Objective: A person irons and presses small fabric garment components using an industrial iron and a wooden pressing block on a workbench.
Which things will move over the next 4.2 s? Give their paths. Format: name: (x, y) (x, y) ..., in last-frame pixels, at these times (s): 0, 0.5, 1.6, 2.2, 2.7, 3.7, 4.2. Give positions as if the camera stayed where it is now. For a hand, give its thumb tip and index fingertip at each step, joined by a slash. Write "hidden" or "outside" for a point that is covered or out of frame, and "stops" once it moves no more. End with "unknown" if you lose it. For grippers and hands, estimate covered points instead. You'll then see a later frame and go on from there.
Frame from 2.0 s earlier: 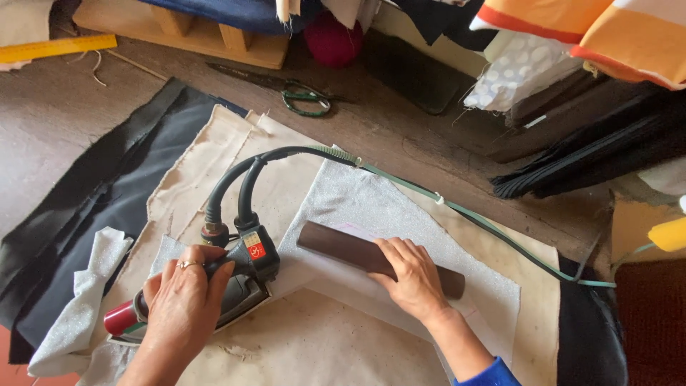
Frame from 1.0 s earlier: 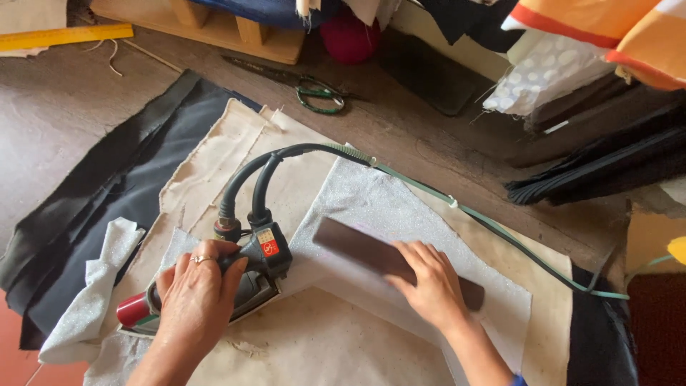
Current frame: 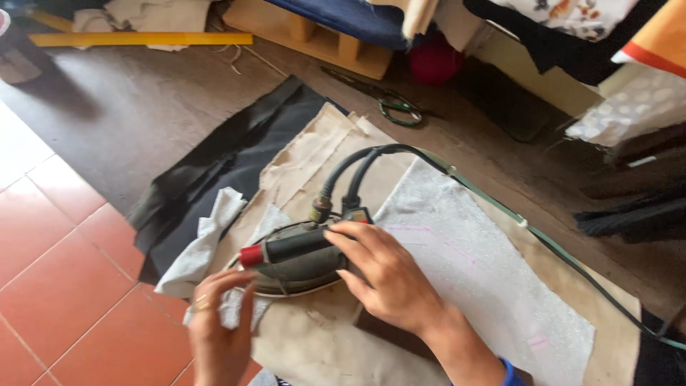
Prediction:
wooden pressing block: (413, 341) (413, 341) (439, 344) (413, 368) (159, 204) stops
left hand: (247, 288)/(250, 278) (156, 273)/(162, 262) (431, 355)/(450, 334) (305, 305)/(310, 296) (194, 208)/(173, 190) stops
right hand: (341, 271)/(327, 236) (288, 260)/(293, 248) outside (496, 374)/(485, 383) (304, 255)/(302, 237) (279, 264)/(293, 245) (277, 264)/(293, 244)

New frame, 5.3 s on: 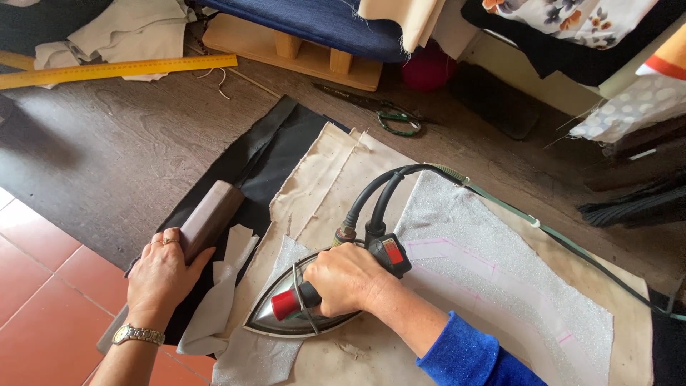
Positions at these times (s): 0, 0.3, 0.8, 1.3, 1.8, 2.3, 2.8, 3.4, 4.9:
industrial steam iron with red knob: (319, 293) (315, 297) (348, 270) (348, 270) (348, 270) (348, 270) (348, 270) (348, 270) (325, 294)
wooden pressing block: (174, 264) (171, 267) (188, 252) (192, 251) (193, 253) (194, 254) (176, 263) (170, 272) (172, 268)
green-handled tailor's scissors: (378, 109) (378, 109) (378, 109) (378, 109) (378, 124) (371, 123) stops
small white fabric scrap: hidden hidden hidden hidden (408, 121) (411, 123) (265, 141) (132, 161) (132, 161)
left hand: (212, 251)/(178, 245) (210, 251)/(177, 245) (216, 262)/(179, 239) (215, 262)/(180, 236) (217, 264)/(179, 239) (219, 259)/(183, 243) (215, 253)/(186, 244) (207, 255)/(177, 247) (209, 260)/(175, 245)
right hand: (323, 300)/(328, 292) (312, 298)/(318, 276) (435, 123)/(432, 116) (419, 123)/(414, 106) (406, 138)/(406, 135) (413, 122)/(412, 123) (252, 133)/(255, 129) (177, 158)/(181, 155) (307, 318)/(318, 293)

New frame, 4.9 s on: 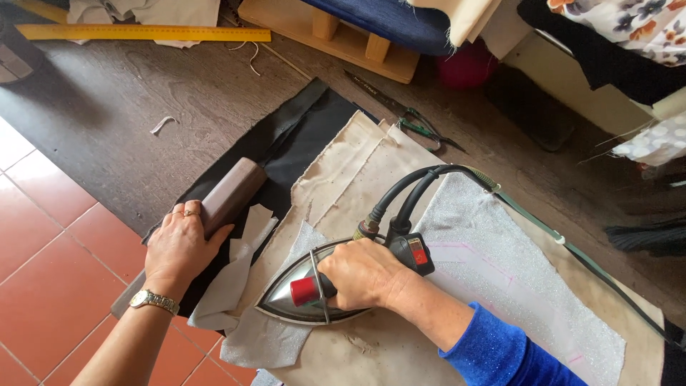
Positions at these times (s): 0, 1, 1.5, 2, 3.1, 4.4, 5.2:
industrial steam iron with red knob: (338, 281) (334, 282) (375, 295) (495, 294) (468, 266) (467, 262) (467, 260)
wooden pressing block: (193, 236) (190, 237) (189, 238) (190, 238) (317, 291) (315, 269) (301, 264)
left hand: (230, 232)/(198, 213) (229, 228)/(197, 217) (227, 228)/(196, 217) (228, 229)/(198, 216) (344, 302)/(342, 261) (328, 280)/(319, 249) (262, 279)/(254, 255)
right hand: (327, 302)/(339, 279) (328, 297)/(338, 287) (350, 311)/(379, 304) (490, 293)/(484, 288) (468, 262)/(485, 261) (477, 260)/(492, 260) (475, 259)/(490, 259)

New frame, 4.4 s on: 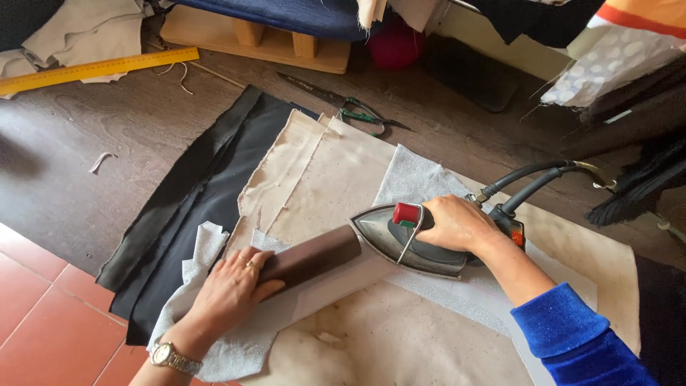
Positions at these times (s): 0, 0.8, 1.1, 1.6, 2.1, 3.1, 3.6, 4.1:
industrial steam iron with red knob: (431, 238) (429, 236) (429, 236) (429, 238) (429, 238) (432, 237) (432, 233) (447, 243)
wooden pressing block: (268, 276) (250, 274) (260, 269) (275, 296) (252, 282) (269, 291) (277, 286) (275, 284)
left hand: (282, 284)/(270, 255) (209, 296)/(198, 274) (259, 282)/(244, 260) (285, 310)/(271, 275) (264, 304)/(233, 278) (298, 299)/(274, 270) (299, 298)/(275, 270) (271, 281)/(269, 265)
right hand: (421, 235)/(434, 232) (419, 235)/(433, 232) (417, 235)/(433, 231) (418, 235)/(432, 232) (419, 236)/(433, 232) (421, 234)/(434, 231) (422, 231)/(434, 228) (441, 242)/(452, 242)

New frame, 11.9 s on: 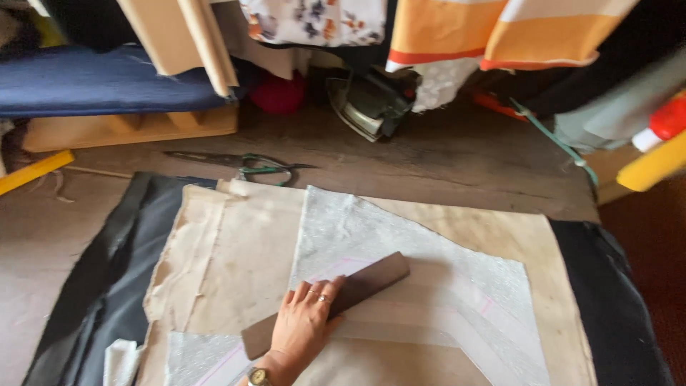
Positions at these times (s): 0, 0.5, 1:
wooden pressing block: (326, 305) (371, 303) (191, 292)
left hand: (343, 317)/(341, 276) (381, 320)/(390, 281) (220, 299)/(223, 272)

